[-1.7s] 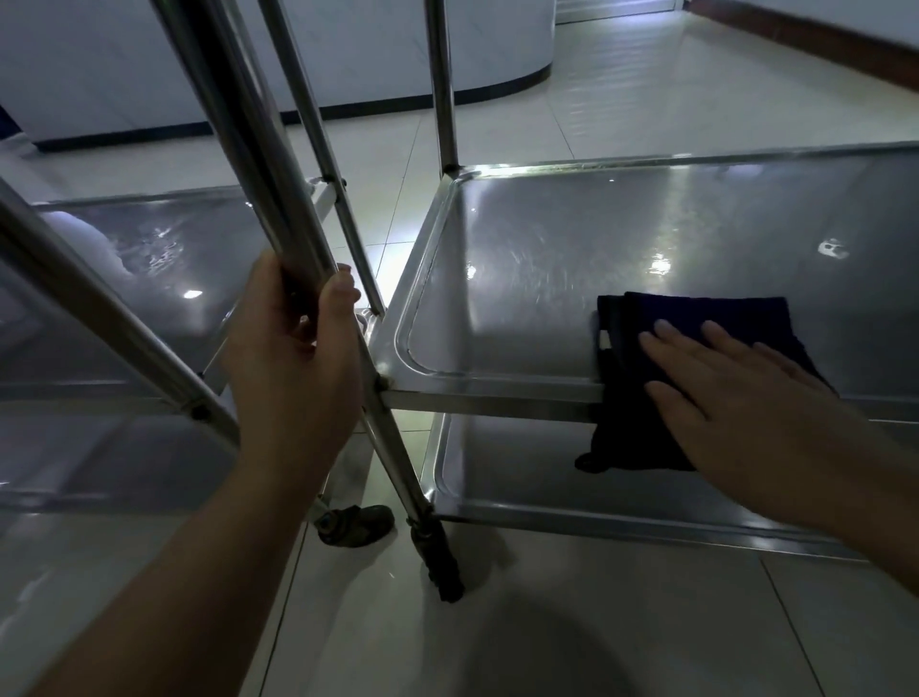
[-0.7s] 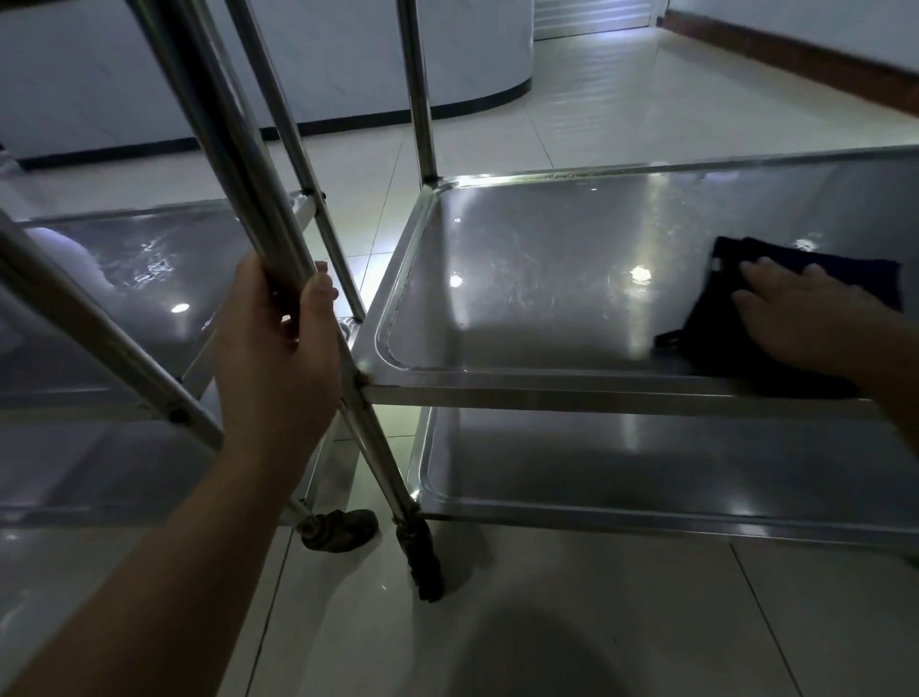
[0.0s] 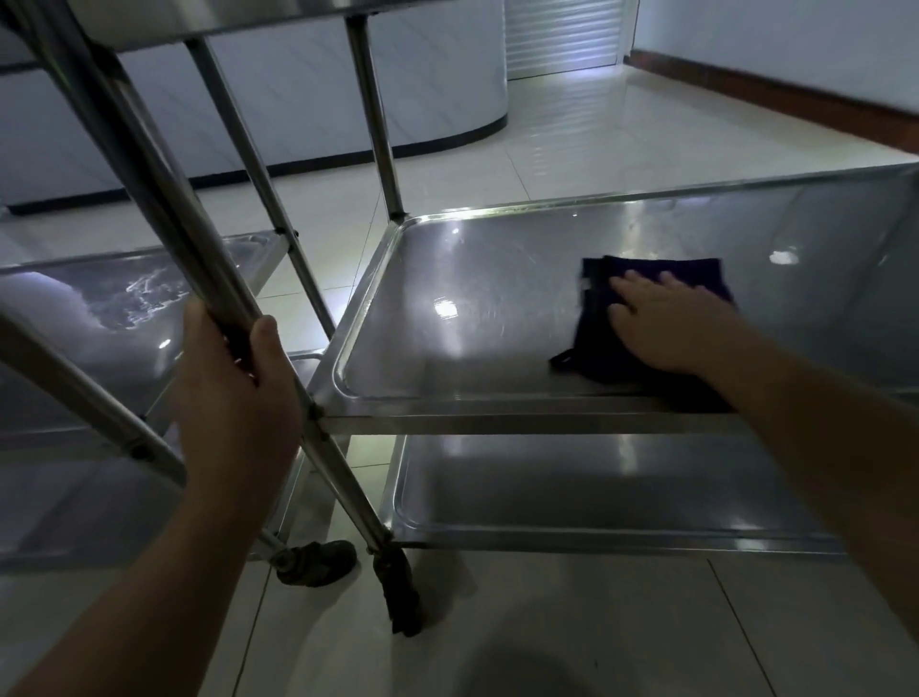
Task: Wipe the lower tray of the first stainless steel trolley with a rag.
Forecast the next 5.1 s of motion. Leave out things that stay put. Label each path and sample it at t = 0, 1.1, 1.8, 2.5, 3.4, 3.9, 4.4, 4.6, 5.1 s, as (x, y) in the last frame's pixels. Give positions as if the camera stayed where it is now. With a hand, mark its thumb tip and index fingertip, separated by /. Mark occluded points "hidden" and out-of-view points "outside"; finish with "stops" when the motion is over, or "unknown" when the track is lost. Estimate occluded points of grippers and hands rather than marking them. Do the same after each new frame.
dark purple rag: (650, 316) (751, 317) (734, 363) (757, 385) (855, 328) outside outside (736, 309) outside
left hand: (264, 317)/(254, 306) (658, 335)/(623, 304) (626, 335)/(627, 364) (628, 344)/(607, 353) (638, 355)/(614, 341) (643, 354)/(620, 327) (642, 355)/(617, 324) (642, 354)/(619, 341) (641, 351)/(622, 349)
right hand: (611, 304)/(614, 275) (714, 303)/(706, 272) (709, 357)/(684, 316) (730, 382)/(704, 352) (817, 313)/(797, 280) (888, 271)/(883, 250) outside/(918, 256) (717, 297)/(695, 264) outside

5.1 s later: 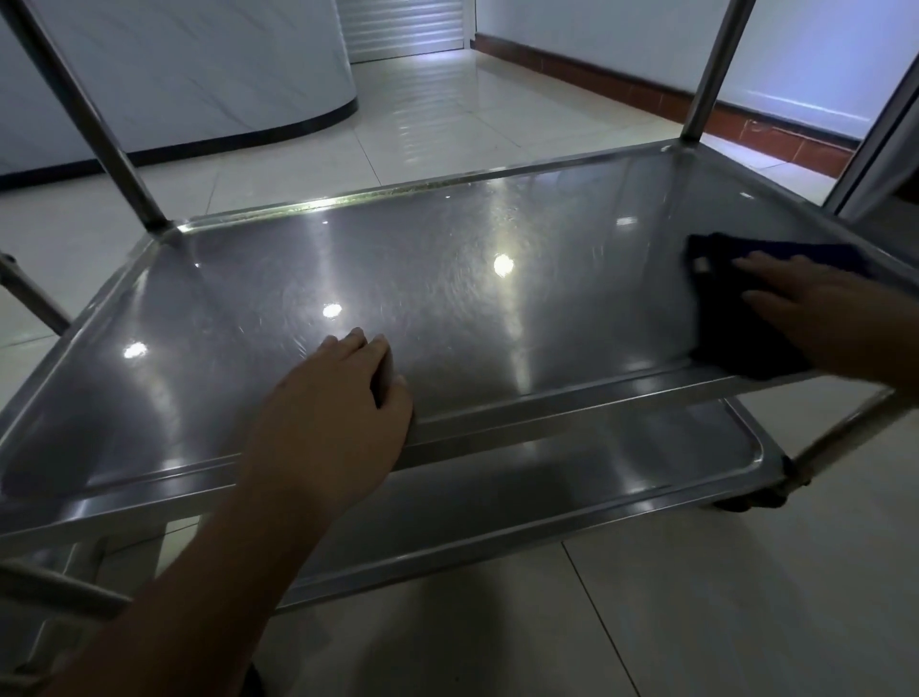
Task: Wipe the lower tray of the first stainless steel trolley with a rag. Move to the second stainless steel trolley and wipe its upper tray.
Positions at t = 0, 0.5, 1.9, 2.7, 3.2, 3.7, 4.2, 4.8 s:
dark purple rag: (768, 299) (747, 352) (514, 404) hidden hidden hidden hidden hidden
left hand: (393, 369)/(389, 364) (391, 372)/(386, 390) (388, 384)/(377, 384) unknown
right hand: (743, 300)/(735, 273) (708, 365)/(704, 302) (478, 418)/(518, 408) unknown

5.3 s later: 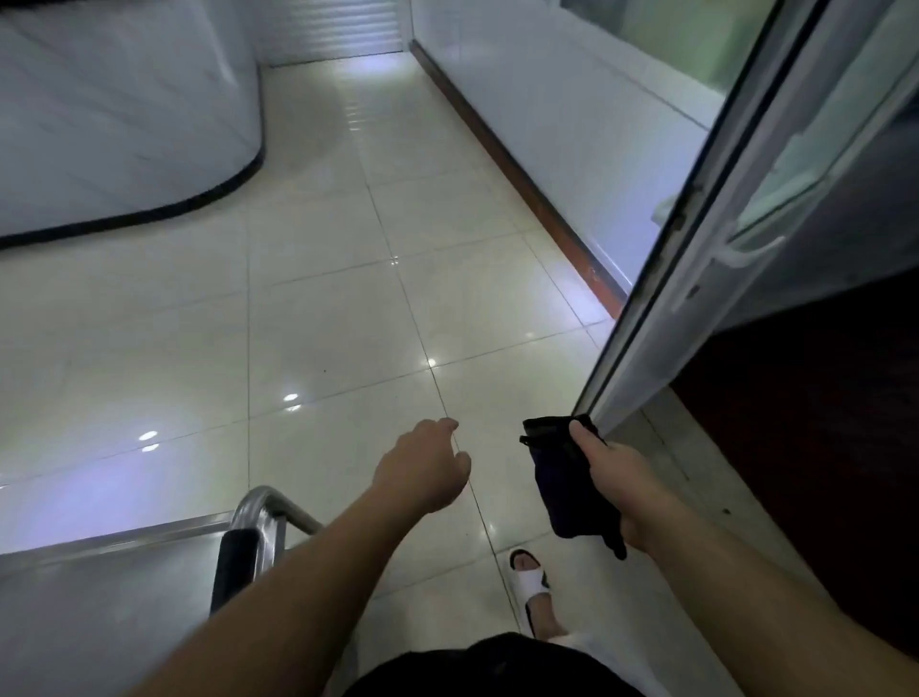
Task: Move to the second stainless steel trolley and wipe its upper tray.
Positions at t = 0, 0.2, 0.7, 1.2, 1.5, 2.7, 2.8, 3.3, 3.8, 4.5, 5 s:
dark purple rag: (570, 479) (534, 371) (382, 271) (241, 242) (149, 247) (46, 428) (53, 428) (142, 442) (213, 489) (283, 536) (306, 617)
left hand: (462, 449)/(452, 418) (432, 372)/(417, 352) (308, 313)/(288, 309) (164, 299)/(145, 305) (100, 315)/(74, 331) (144, 432)/(153, 461) (151, 426)/(165, 452) (227, 436)/(240, 456) (287, 490)/(298, 503) (307, 525)/(307, 528) (306, 514)/(309, 524)
right hand: (566, 422)/(561, 452) (525, 322)/(524, 357) (359, 238)/(370, 266) (207, 219)/(232, 243) (108, 233)/(138, 251) (20, 451)/(51, 438) (34, 450)/(61, 437) (135, 461)/(150, 445) (209, 506)/(215, 502) (287, 530)/(291, 545) (324, 601)/(334, 630)

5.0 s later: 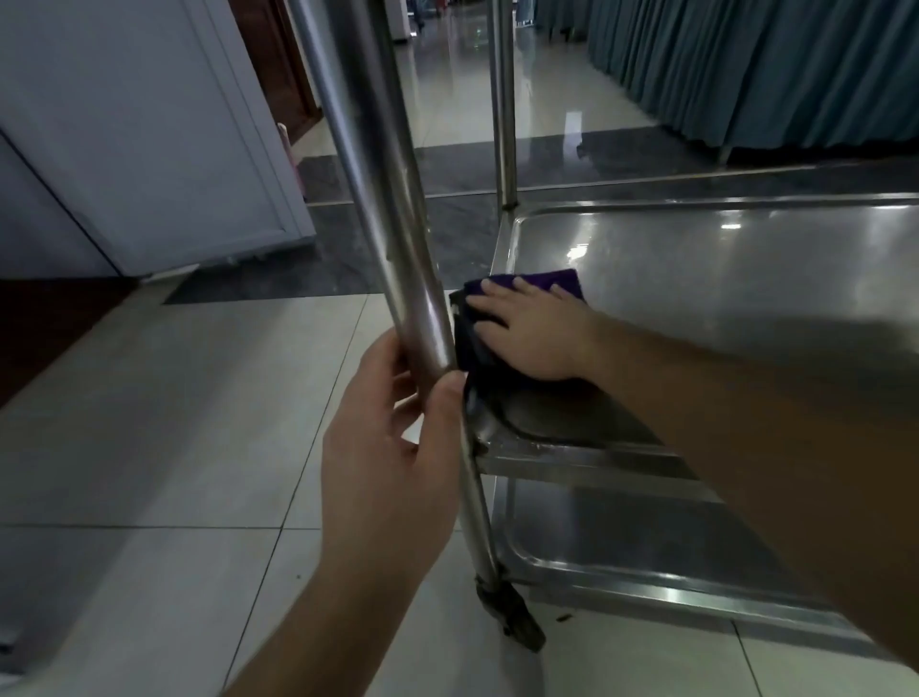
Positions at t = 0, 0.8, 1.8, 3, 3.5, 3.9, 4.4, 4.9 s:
dark purple rag: (520, 323) (525, 385) (520, 381) (916, 409) (555, 321) (754, 297) (669, 385) outside
left hand: (450, 377)/(440, 332) (443, 378)/(434, 334) (443, 381)/(441, 348) (441, 376)/(441, 351) (441, 377)/(444, 354) (437, 375)/(437, 349) (441, 371)/(444, 359) (443, 375)/(454, 370)
right hand: (478, 321)/(467, 292) (483, 397)/(455, 348) (475, 395)/(447, 354) (853, 398)/(840, 351) (521, 322)/(512, 290) (713, 289)/(703, 278) (624, 389)/(611, 337) outside

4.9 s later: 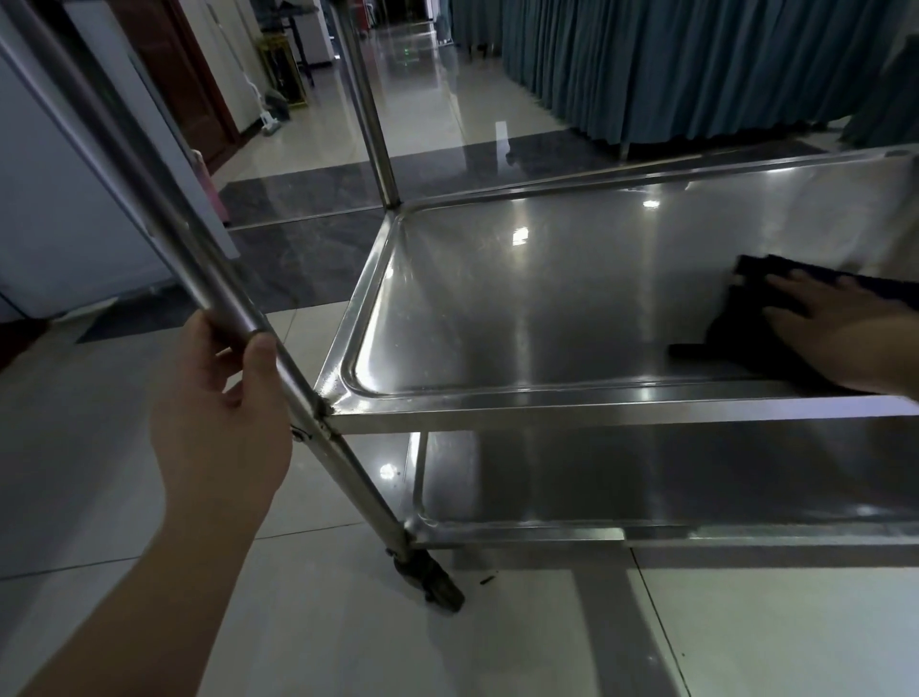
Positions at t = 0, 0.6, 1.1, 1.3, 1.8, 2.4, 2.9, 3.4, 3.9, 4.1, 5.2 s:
dark purple rag: (811, 319) (561, 339) (635, 299) (599, 355) (599, 356) (605, 356) (753, 348) outside (705, 273) (843, 252) outside
left hand: (256, 334)/(263, 327) (251, 332)/(257, 328) (246, 333)/(255, 328) (252, 334)/(258, 328) (310, 410)/(236, 336) (529, 377)/(507, 325) (650, 338)/(621, 309) (702, 347)/(667, 305) (704, 349)/(670, 309) (714, 349)/(669, 303) (713, 347)/(668, 302)
right hand: (753, 308)/(765, 278) (522, 340)/(515, 299) (586, 293)/(586, 263) (565, 360)/(542, 321) (567, 360)/(543, 323) (584, 357)/(560, 320) (734, 344)/(699, 303) outside (667, 276)/(651, 249) (795, 239)/(790, 219) outside

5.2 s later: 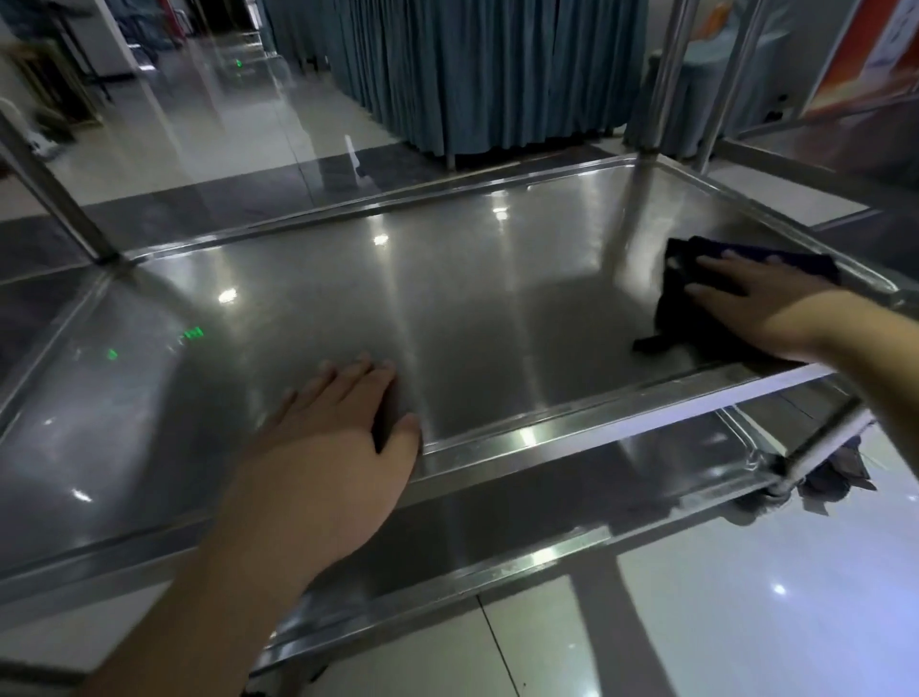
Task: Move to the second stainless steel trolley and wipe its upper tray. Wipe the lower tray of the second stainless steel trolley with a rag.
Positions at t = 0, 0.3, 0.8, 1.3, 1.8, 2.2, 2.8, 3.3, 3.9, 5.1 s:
dark purple rag: (740, 295) (545, 376) (799, 282) (715, 317) (713, 247) (605, 278) (753, 287) (680, 393) (495, 596) (288, 628)
left hand: (403, 409)/(384, 351) (394, 412)/(382, 357) (392, 417)/(378, 359) (386, 420)/(373, 360) (388, 418)/(377, 360) (387, 424)/(376, 358) (382, 426)/(372, 356) (385, 420)/(374, 363) (387, 426)/(383, 399) outside
right hand: (682, 285)/(692, 260) (502, 388)/(491, 328) (746, 269)/(762, 250) (674, 309)/(670, 275) (659, 239)/(666, 218) (594, 282)/(566, 257) (714, 275)/(700, 238) (660, 402)/(663, 367) (464, 614)/(497, 536) (267, 575)/(277, 603)

